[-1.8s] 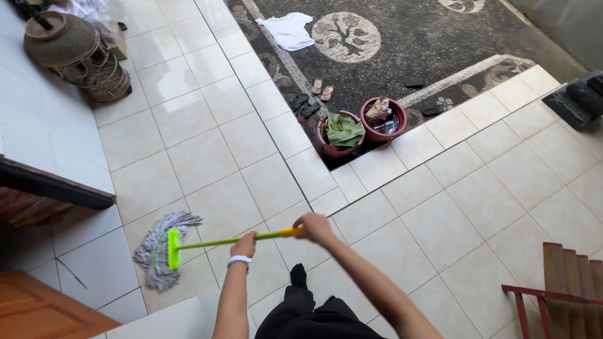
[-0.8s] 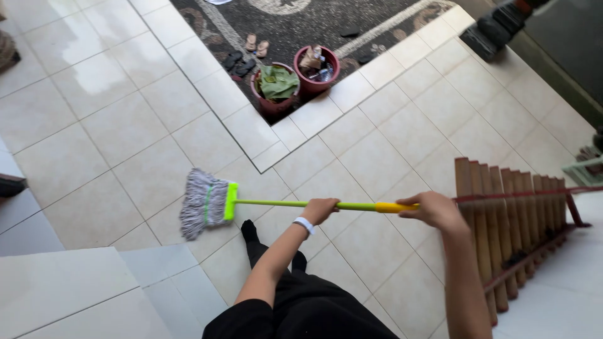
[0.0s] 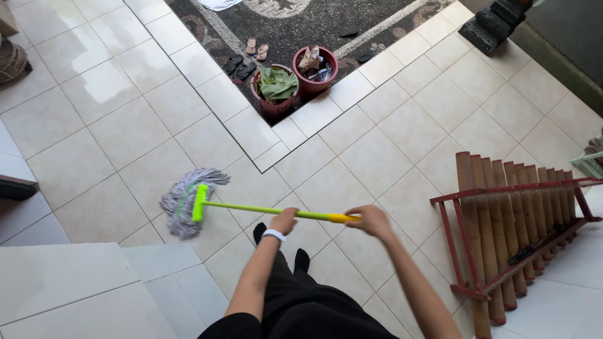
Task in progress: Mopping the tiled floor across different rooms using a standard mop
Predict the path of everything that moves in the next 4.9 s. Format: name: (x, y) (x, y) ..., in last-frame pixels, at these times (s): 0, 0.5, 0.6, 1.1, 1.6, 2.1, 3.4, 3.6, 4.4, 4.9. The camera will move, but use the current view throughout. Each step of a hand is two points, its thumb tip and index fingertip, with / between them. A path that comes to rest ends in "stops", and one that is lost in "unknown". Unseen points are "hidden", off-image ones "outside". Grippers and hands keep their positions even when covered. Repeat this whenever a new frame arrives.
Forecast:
green-handled string mop: (247, 208) (224, 202) (234, 201) (294, 213) (285, 210) (200, 190) (275, 194) (236, 189) (258, 227) (316, 234)
left hand: (298, 220)/(299, 209) (287, 197)/(273, 186) (301, 195)/(288, 183) (369, 214)/(361, 210) (359, 226)/(362, 215) (251, 200)/(257, 191) (329, 215)/(325, 213) (291, 208)/(289, 205) (304, 247)/(311, 239) (375, 262)/(376, 255)
right hand: (344, 226)/(344, 216) (308, 193)/(306, 186) (325, 191)/(321, 185) (390, 233)/(389, 221) (394, 234)/(395, 219) (277, 204)/(276, 192) (373, 220)/(379, 205) (329, 209)/(333, 196) (357, 272)/(356, 258) (446, 300)/(451, 283)

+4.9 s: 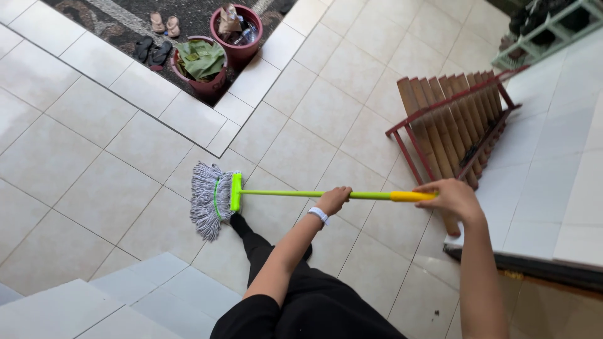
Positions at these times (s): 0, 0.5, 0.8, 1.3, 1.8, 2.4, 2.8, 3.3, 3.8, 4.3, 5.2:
green-handled string mop: (287, 193) (229, 181) (149, 181) (81, 202) (129, 161) (74, 196) (40, 252) (58, 159) (95, 78) (49, 127) outside
left hand: (349, 201)/(348, 194) (293, 179)/(293, 172) (214, 168)/(213, 163) (157, 191)/(156, 180) (202, 140)/(201, 137) (132, 151)/(134, 148) (101, 215)/(95, 208) (116, 124)/(116, 113) (160, 45)/(156, 45) (112, 103)/(112, 95) (73, 80)/(66, 70)
right hand: (414, 208)/(415, 192) (340, 170)/(340, 156) (243, 153)/(242, 140) (177, 175)/(173, 164) (204, 112)/(211, 100) (144, 101)/(134, 91) (118, 171)/(104, 168) (112, 53)/(107, 47) outside (107, 37)/(104, 33) (41, 8)/(45, 6)

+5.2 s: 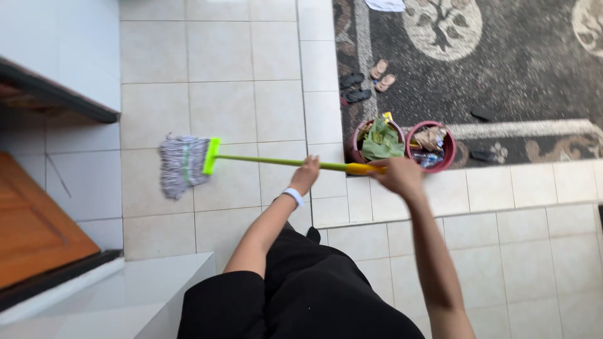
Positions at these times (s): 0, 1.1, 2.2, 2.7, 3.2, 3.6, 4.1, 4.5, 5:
green-handled string mop: (262, 160) (293, 67) (322, 278) (328, 306) (315, 234) (313, 260) outside outside outside
left hand: (313, 165)/(317, 155) (300, 126)/(313, 120) outside outside (315, 283)/(325, 285) (308, 297)/(312, 300) outside outside outside
right hand: (367, 174)/(369, 164) (316, 136)/(323, 133) outside outside outside/(334, 334) outside outside outside outside

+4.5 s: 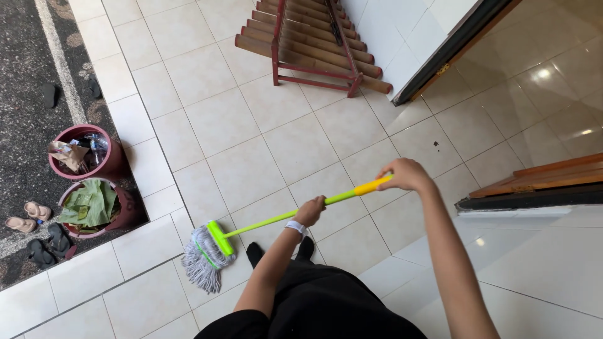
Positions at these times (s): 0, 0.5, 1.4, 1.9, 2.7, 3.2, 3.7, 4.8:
green-handled string mop: (271, 220) (248, 231) (377, 143) (347, 139) (359, 129) (423, 94) (386, 105) (433, 72)
left hand: (328, 207)/(325, 201) (298, 219)/(294, 214) (433, 147)/(429, 144) (391, 140)/(389, 135) (386, 131)/(388, 123) (456, 96)/(462, 89) (421, 107)/(420, 92) (464, 89)/(475, 60)
right hand: (375, 190)/(378, 179) (344, 201)/(341, 194) (504, 113)/(517, 111) (453, 96)/(455, 93) (459, 87)/(454, 88) (551, 41)/(550, 42) (491, 61)/(486, 58) (551, 28)/(545, 32)

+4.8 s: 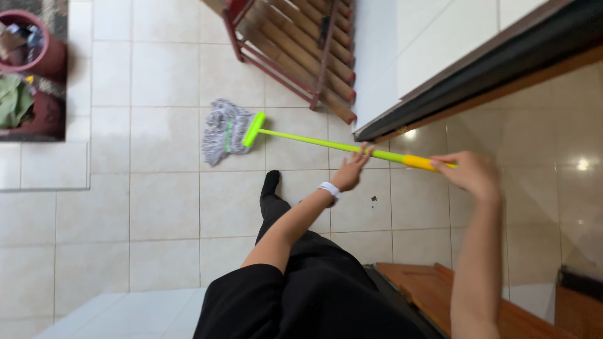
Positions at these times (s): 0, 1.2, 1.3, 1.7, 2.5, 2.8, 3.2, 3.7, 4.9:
green-handled string mop: (307, 140) (286, 96) (290, 102) (337, 146) (294, 124) (232, 103) (242, 123) (358, 160) (234, 169)
left hand: (350, 172)/(374, 146) (314, 131)/(322, 130) (319, 139)/(327, 137) (383, 185)/(388, 181) (341, 155)/(341, 147) (275, 122)/(274, 114) (292, 149)/(290, 142) (413, 185)/(408, 182) (273, 179)/(270, 168)
right hand: (432, 163)/(434, 162) (355, 156)/(360, 152) (366, 164)/(370, 159) (453, 222)/(458, 215) (398, 162)/(402, 155) (311, 121)/(313, 113) (334, 159)/(334, 150) (503, 201)/(500, 190) (314, 180)/(310, 171)

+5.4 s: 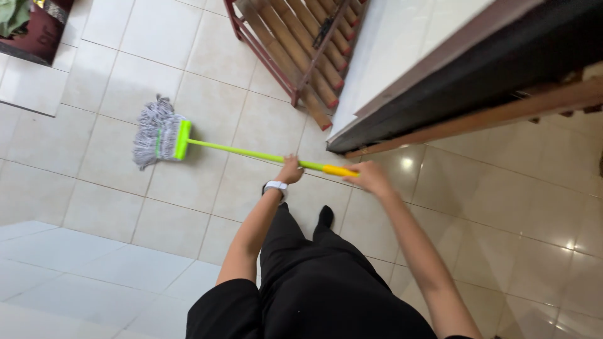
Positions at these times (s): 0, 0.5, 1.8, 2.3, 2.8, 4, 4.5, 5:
green-handled string mop: (234, 151) (333, 178) (206, 178) (307, 192) (341, 200) (123, 216) (202, 226) (191, 256)
left hand: (307, 168)/(299, 153) (397, 170)/(418, 174) (271, 185)/(280, 173) (386, 187)/(389, 177) (427, 196)/(418, 187) (206, 218)/(199, 197) (275, 207)/(280, 197) (248, 248)/(241, 234)
right hand: (344, 179)/(344, 169) (450, 194)/(447, 183) (294, 193)/(294, 183) (438, 203)/(434, 189) (487, 209)/(482, 194) (208, 206)/(211, 197) (299, 219)/(297, 205) (263, 235)/(266, 222)

